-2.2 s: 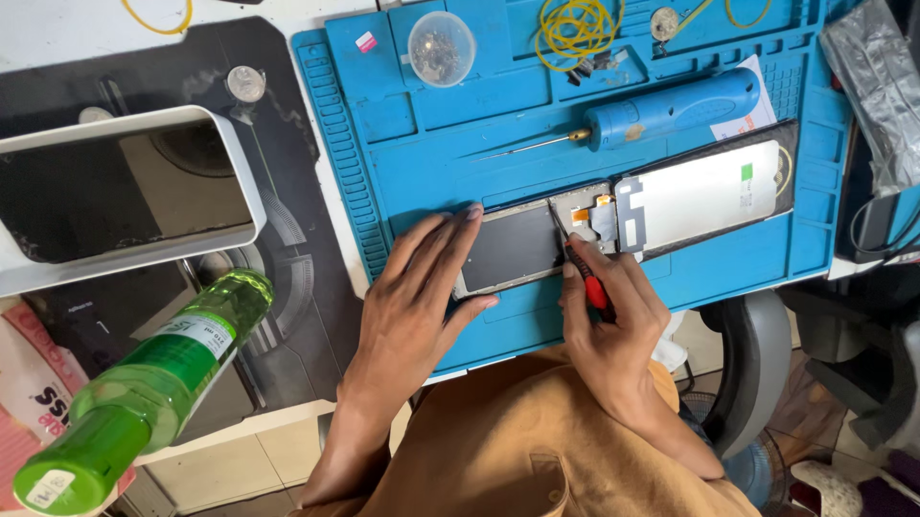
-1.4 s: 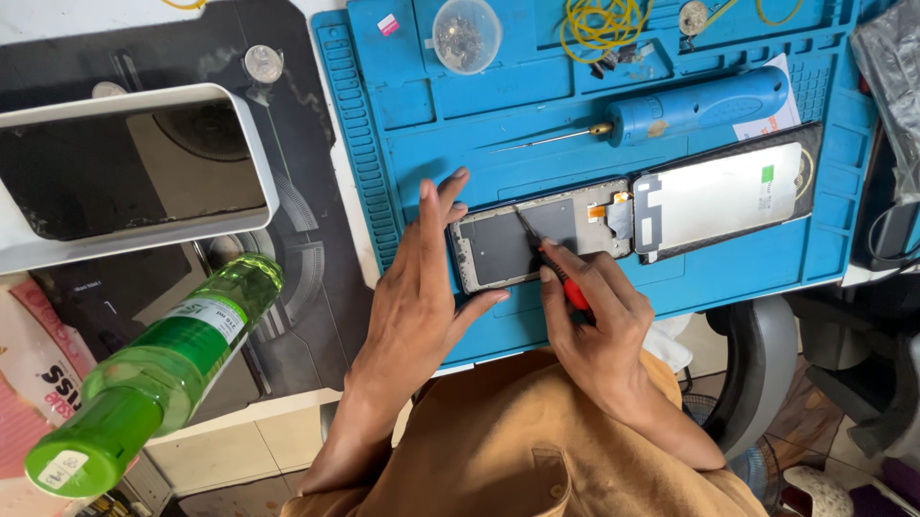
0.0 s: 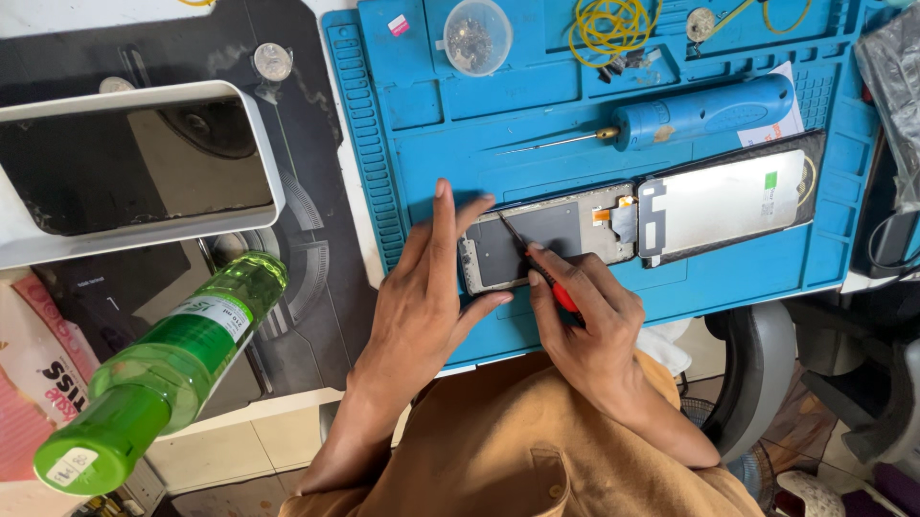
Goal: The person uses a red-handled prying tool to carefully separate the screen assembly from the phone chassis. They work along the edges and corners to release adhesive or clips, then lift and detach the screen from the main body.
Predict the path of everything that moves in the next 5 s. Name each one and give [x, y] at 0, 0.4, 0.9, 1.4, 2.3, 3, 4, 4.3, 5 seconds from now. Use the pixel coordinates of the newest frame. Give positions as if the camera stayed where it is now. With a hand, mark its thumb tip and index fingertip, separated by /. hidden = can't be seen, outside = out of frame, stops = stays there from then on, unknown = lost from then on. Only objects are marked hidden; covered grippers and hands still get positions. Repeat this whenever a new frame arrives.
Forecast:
red-handled prying tool: [548, 274] [549, 274] [568, 273] [609, 232] [613, 227] [610, 226] [580, 222] [607, 222] [604, 220]
right hand: [536, 272]/[538, 244] [536, 272]/[538, 244] [555, 269]/[558, 239] [596, 246]/[577, 222] [607, 241]/[586, 219] [604, 240]/[585, 220] [589, 243]/[544, 218] [600, 241]/[575, 219] [598, 242]/[575, 222]

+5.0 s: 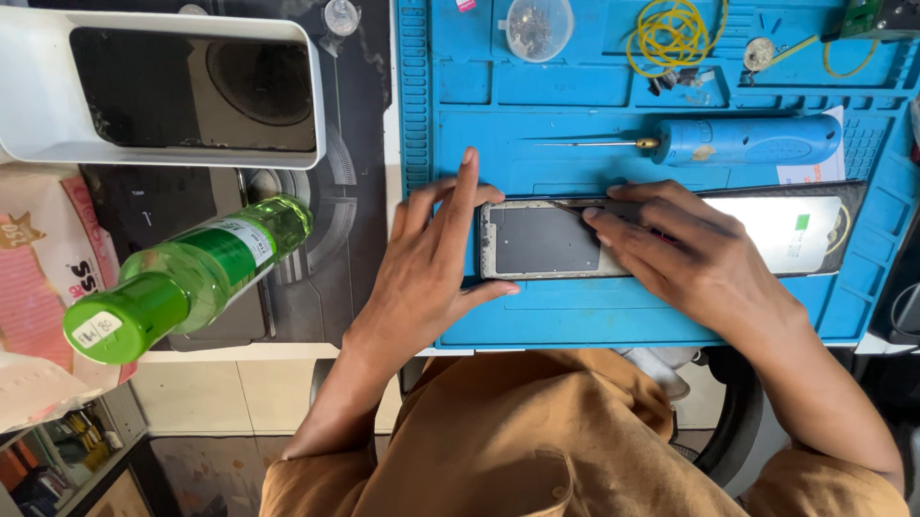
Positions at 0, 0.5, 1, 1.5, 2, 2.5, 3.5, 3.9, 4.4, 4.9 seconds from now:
red-handled prying tool: [621, 220] [590, 222] [606, 226] [565, 220] [560, 216] [554, 236] [544, 263] [547, 268] [549, 272] [535, 285]
right hand: [611, 242]/[591, 216] [588, 241]/[561, 212] [599, 240]/[571, 216] [583, 232]/[533, 210] [558, 230]/[527, 210] [581, 254]/[521, 222] [560, 274]/[516, 239] [554, 272]/[516, 246] [548, 277]/[515, 248] [545, 287]/[508, 250]

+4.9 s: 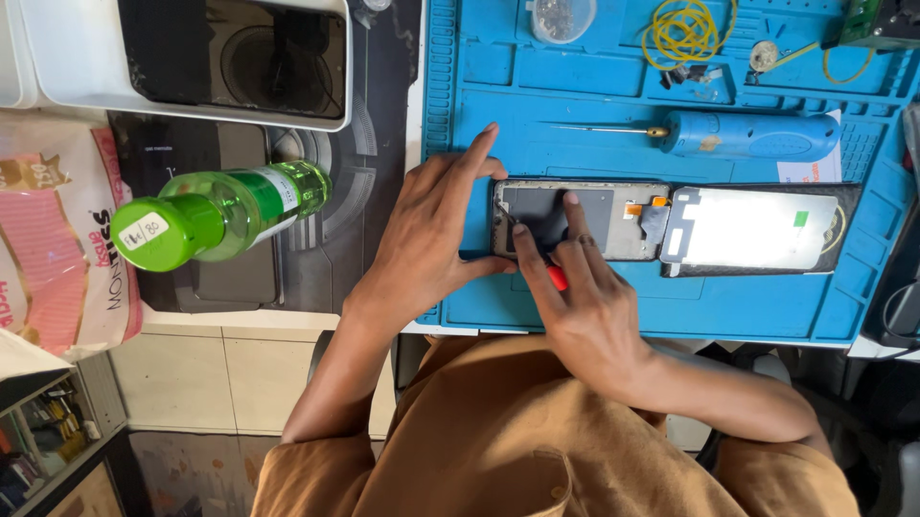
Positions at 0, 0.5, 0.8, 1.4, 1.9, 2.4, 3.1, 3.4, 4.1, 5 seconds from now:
right hand: [553, 266]/[521, 224] [532, 260]/[523, 220] [531, 262]/[522, 233] [526, 258]/[522, 219] [520, 261]/[517, 227] [527, 254]/[521, 221] [532, 245]/[528, 214] [527, 255]/[524, 224] [527, 250]/[524, 218] [528, 243]/[527, 213]

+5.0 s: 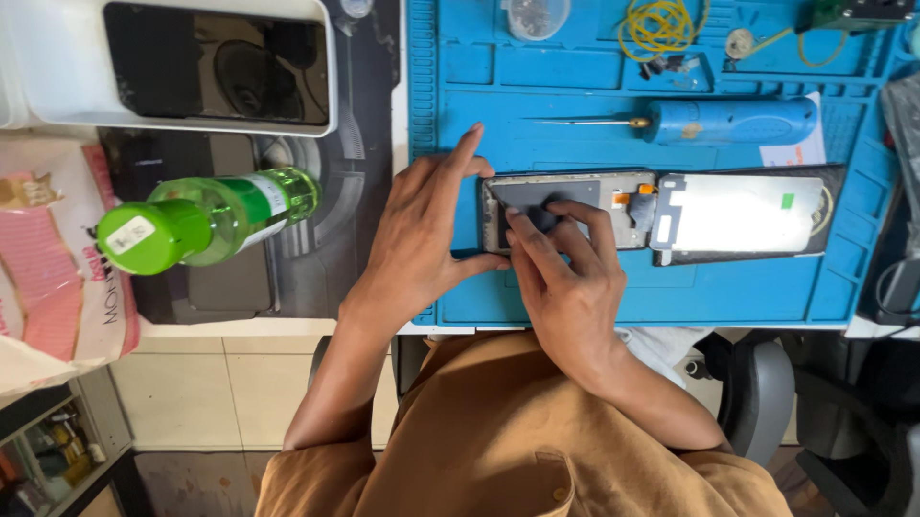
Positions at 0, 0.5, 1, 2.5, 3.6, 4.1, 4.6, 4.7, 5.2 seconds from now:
red-handled prying tool: [539, 244] [539, 247] [538, 242] [536, 245] [544, 246] [551, 257] [583, 244] [588, 245] [620, 222]
left hand: [502, 272]/[475, 125] [501, 272]/[473, 125] [499, 270]/[474, 126] [500, 271]/[475, 126] [504, 276]/[479, 131] [506, 277]/[477, 132] [506, 276]/[490, 140] [509, 276]/[494, 145] [508, 267]/[509, 169]
right hand: [517, 237]/[513, 206] [518, 242]/[512, 212] [520, 239]/[513, 208] [519, 243]/[509, 209] [529, 234]/[525, 205] [535, 235]/[531, 208] [570, 230]/[569, 204] [573, 230]/[575, 202] [596, 217]/[598, 191]

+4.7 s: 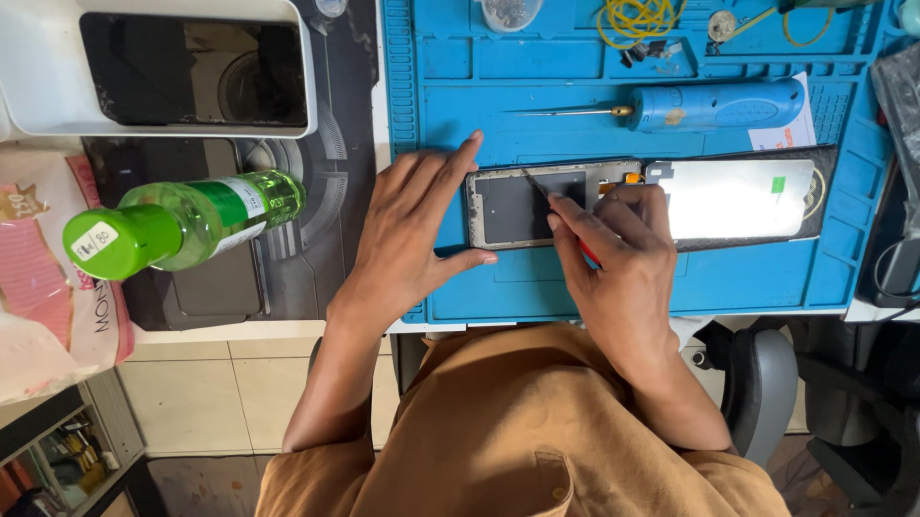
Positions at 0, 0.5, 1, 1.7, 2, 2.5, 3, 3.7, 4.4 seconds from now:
red-handled prying tool: [572, 234] [605, 209] [597, 210] [596, 203] [576, 193] [639, 201] [624, 189] stops
left hand: [496, 268]/[472, 136] [495, 260]/[490, 160] stops
right hand: [557, 219]/[557, 191] [580, 206]/[581, 179] [578, 210]/[574, 182] [568, 204]/[568, 175] [544, 194]/[541, 169] [610, 195]/[613, 170] [597, 195]/[596, 171] stops

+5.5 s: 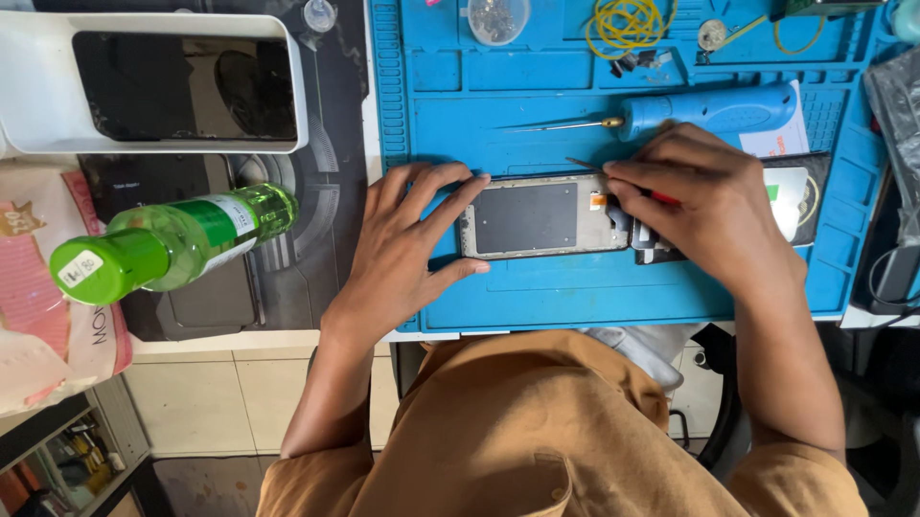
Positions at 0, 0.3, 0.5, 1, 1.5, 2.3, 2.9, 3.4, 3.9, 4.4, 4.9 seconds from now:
red-handled prying tool: [638, 187] [624, 198] [624, 196] [624, 197] [611, 197] [624, 195] [613, 195] [646, 190] [615, 197] [628, 196] [650, 192]
right hand: [607, 189]/[607, 162] [598, 213]/[593, 184] [600, 211]/[595, 182] [597, 211]/[595, 182] [589, 209]/[584, 182] [599, 205]/[594, 180] [590, 203]/[586, 180] [620, 199]/[618, 171] [592, 206]/[588, 182] [606, 205]/[606, 182] [623, 203]/[623, 176]

